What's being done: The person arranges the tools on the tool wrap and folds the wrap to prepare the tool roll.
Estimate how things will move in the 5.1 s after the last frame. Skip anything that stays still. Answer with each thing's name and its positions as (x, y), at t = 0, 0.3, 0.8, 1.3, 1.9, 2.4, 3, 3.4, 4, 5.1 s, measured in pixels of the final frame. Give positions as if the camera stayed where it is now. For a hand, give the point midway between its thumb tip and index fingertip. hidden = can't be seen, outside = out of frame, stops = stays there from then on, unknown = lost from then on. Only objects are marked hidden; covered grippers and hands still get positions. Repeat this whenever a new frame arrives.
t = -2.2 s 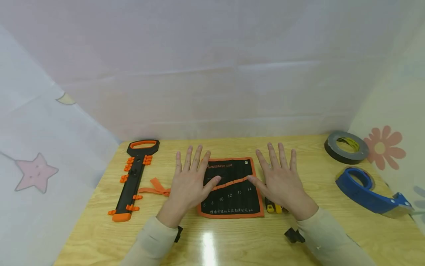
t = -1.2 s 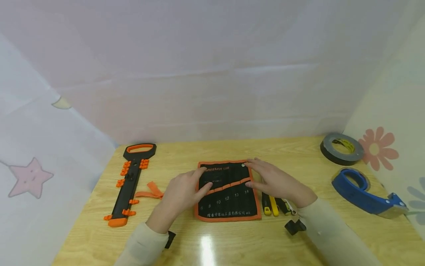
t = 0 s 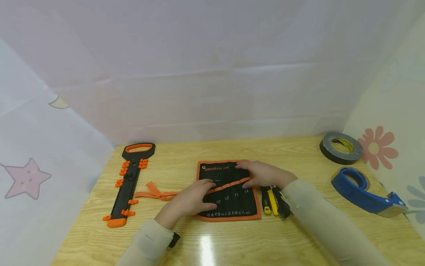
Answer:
left hand: (211, 195) (210, 198) (209, 197) (209, 194) (208, 193) (208, 191) (205, 201) (205, 200) (203, 196) (202, 191)
right hand: (232, 177) (234, 178) (235, 181) (236, 185) (235, 187) (233, 182) (230, 180) (230, 182) (232, 185) (234, 190)

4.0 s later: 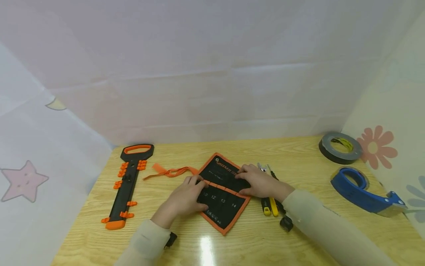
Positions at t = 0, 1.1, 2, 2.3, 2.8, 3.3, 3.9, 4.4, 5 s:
left hand: (203, 197) (201, 192) (203, 201) (202, 200) (202, 197) (202, 193) (204, 189) stops

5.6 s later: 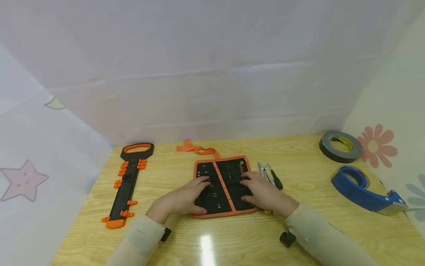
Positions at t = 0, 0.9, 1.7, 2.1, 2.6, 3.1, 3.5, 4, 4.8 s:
screwdriver with black and yellow handle: (265, 205) (265, 205) (265, 205) (265, 205) (262, 191) (261, 188) (263, 180) stops
right hand: (236, 191) (238, 191) (257, 188) (260, 195) (257, 196) (260, 194) (262, 189) (265, 185) (269, 181)

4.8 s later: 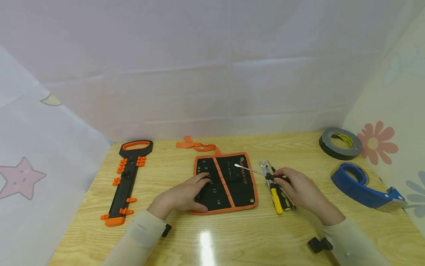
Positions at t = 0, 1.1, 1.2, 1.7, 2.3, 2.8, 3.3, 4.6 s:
screwdriver with black and yellow handle: (268, 176) (264, 191) (262, 192) (257, 193) (252, 194) (248, 195) (244, 196) (237, 199)
right hand: (269, 178) (263, 191) (262, 192) (259, 193) (252, 196) (247, 196) (243, 196) (238, 200)

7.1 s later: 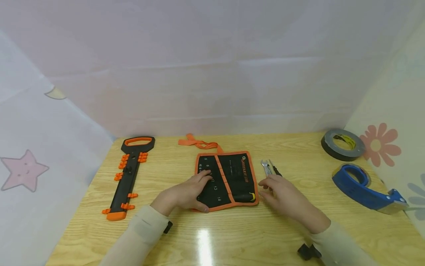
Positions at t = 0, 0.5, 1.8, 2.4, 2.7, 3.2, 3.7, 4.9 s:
silver wrench: (267, 171) (267, 171) (270, 182) (268, 180) (268, 179) (268, 179) (267, 176) (257, 182)
yellow utility knife: (275, 187) (275, 187) (277, 189) (281, 203) stops
right hand: (254, 190) (267, 190) (265, 187) (262, 185) (263, 185) (264, 185) (264, 180) (256, 184)

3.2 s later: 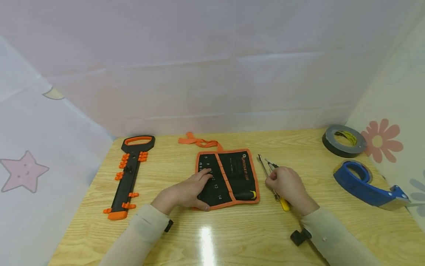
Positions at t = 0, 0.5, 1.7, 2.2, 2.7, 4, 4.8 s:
silver wrench: (268, 177) (267, 175) (257, 181) (255, 181) (248, 184) (236, 184) (242, 183)
right hand: (265, 183) (264, 178) (257, 182) (254, 185) (249, 186) (238, 186) (248, 183)

